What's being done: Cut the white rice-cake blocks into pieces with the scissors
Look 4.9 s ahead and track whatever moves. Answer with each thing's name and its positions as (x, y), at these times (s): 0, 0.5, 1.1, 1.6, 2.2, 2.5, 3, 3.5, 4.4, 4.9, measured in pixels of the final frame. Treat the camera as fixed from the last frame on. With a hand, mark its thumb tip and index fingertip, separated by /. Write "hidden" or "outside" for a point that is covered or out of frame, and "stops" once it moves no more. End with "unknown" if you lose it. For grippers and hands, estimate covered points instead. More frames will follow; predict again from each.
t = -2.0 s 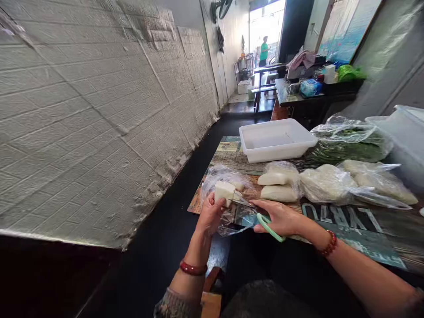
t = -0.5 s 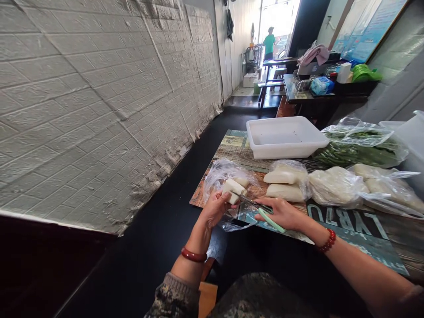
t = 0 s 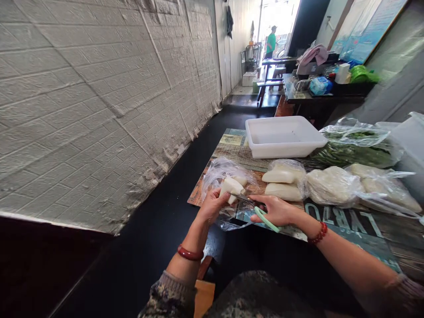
scissors with mint-green handles: (256, 209) (255, 209) (254, 207) (252, 206) (250, 206) (252, 202) (272, 206) (278, 209) (270, 220) (265, 217)
white rice-cake block: (231, 189) (229, 189) (229, 188) (229, 188) (228, 194) (226, 193) (223, 189) (228, 190) (239, 194) (237, 194)
left hand: (231, 194)/(235, 193) (231, 193)/(234, 193) (226, 191)/(232, 190) (227, 191)/(232, 189) (228, 194)/(232, 194) (225, 194)/(226, 187) (220, 189)/(218, 183) (226, 191)/(222, 187) (243, 197)/(236, 186) (240, 198)/(234, 189)
right hand: (251, 219)/(248, 199) (250, 214)/(246, 208) (251, 215)/(248, 200) (246, 217)/(245, 201) (243, 211)/(245, 211) (243, 209)/(247, 212) (266, 210)/(257, 205) (272, 210)/(261, 207) (267, 235)/(262, 204) (261, 230)/(257, 200)

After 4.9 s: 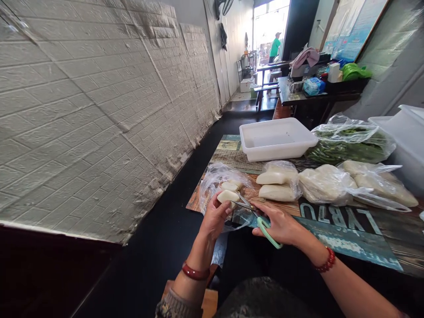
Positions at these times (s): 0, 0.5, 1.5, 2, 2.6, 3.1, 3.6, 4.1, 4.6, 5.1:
scissors with mint-green handles: (258, 219) (256, 219) (258, 221) (250, 219) (270, 210) (282, 208) stops
white rice-cake block: (228, 197) (228, 199) (229, 202) (230, 204) (217, 196) (216, 189) (219, 189) stops
clear plastic bag: (223, 184) (223, 184) (223, 184) (223, 184) (223, 184) (223, 184) (223, 184) (227, 190) (224, 193) (227, 191)
left hand: (231, 201)/(227, 193) (231, 202)/(230, 194) (228, 204)/(229, 196) (230, 205)/(233, 198) (218, 200)/(213, 188) (220, 196)/(216, 186) (247, 207)/(251, 207) (220, 181)/(222, 177) (213, 178)/(213, 169) (220, 161)/(223, 165)
right hand: (254, 232)/(250, 202) (251, 229)/(248, 205) (254, 230)/(251, 209) (247, 225)/(244, 213) (263, 214)/(261, 207) (275, 211)/(267, 204) (277, 215)/(269, 205) stops

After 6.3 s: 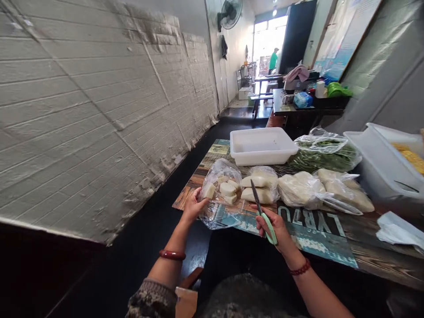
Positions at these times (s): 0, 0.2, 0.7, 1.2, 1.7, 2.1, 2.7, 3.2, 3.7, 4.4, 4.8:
scissors with mint-green handles: (262, 214) (266, 214) (281, 215) (279, 215) (264, 222) (240, 229) (248, 230) (248, 228) (245, 227) stops
white rice-cake block: (254, 182) (254, 182) (257, 179) (240, 166) (211, 199) (219, 207) (211, 214) (215, 214) stops
right hand: (256, 216)/(252, 207) (260, 217)/(256, 207) (280, 219)/(269, 205) (278, 217)/(267, 206) (258, 223)/(251, 211) (234, 236)/(233, 220) (245, 242)/(240, 218) (246, 245)/(239, 217) (242, 245)/(236, 215) (244, 250)/(236, 215) (243, 250)/(234, 213)

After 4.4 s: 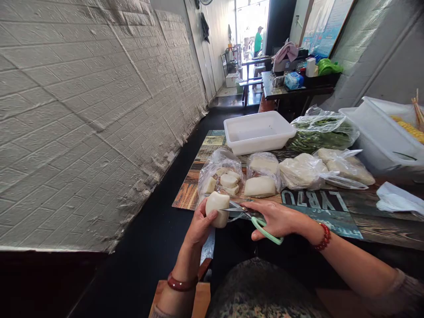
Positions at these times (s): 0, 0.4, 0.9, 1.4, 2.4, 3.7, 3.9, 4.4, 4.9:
scissors with mint-green handles: (252, 217) (250, 216) (249, 216) (249, 214) (243, 213) (238, 206) (238, 203) (246, 210) (251, 211)
left hand: (217, 212)/(218, 196) (217, 212)/(218, 196) (218, 209)/(218, 196) (219, 205)/(220, 196) (218, 205)/(222, 198) (221, 204)/(224, 203) (220, 203)/(224, 197) (203, 198)/(213, 193) (216, 211)/(215, 193)
right hand: (254, 240)/(240, 206) (253, 240)/(238, 204) (248, 233)/(241, 207) (248, 226)/(242, 217) (243, 227)/(236, 205) (235, 216)/(232, 206) (235, 210)/(237, 212) (244, 223)/(239, 203) (254, 231)/(242, 201)

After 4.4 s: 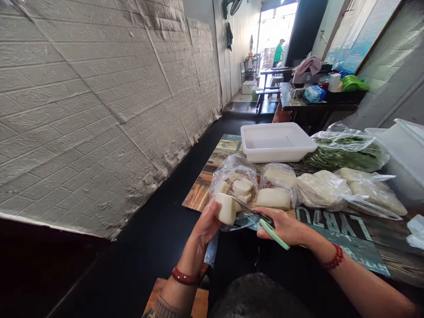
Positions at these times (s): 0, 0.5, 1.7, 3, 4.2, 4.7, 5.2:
scissors with mint-green handles: (260, 220) (266, 222) (269, 224) (266, 221) (257, 220) (259, 220) (261, 219)
white rice-cake block: (225, 208) (230, 208) (234, 209) (232, 207) (232, 206) (231, 210) (232, 206)
left hand: (218, 201)/(226, 197) (231, 217)/(229, 197) (235, 216)/(236, 202) (235, 212)/(236, 201) (229, 208)/(233, 201) (230, 209)/(235, 204) (227, 205)/(231, 201)
right hand: (258, 234)/(252, 211) (268, 244)/(257, 210) (270, 247)/(256, 210) (263, 232)/(256, 217) (255, 239)/(249, 209) (255, 229)/(248, 219) (259, 234)/(250, 212)

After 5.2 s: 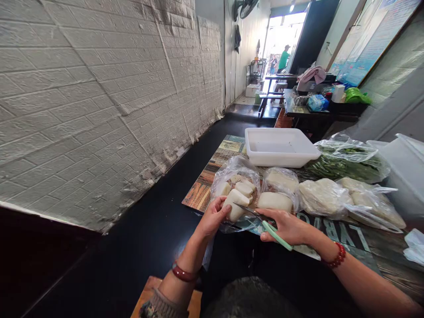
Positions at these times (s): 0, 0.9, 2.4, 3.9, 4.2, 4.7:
scissors with mint-green handles: (263, 223) (259, 221) (255, 214) (262, 221) stops
white rice-cake block: (235, 208) (234, 210) (233, 207) (233, 197) (234, 198) (236, 201)
left hand: (231, 206)/(233, 202) (233, 204)/(236, 203) (236, 204)/(237, 201) (230, 201)/(229, 194) (232, 203)/(229, 196) (234, 205)/(234, 199)
right hand: (261, 238)/(252, 214) (256, 234)/(249, 213) (250, 221)/(250, 222) (259, 242)/(253, 209) (259, 239)/(254, 210) (259, 238)/(253, 215)

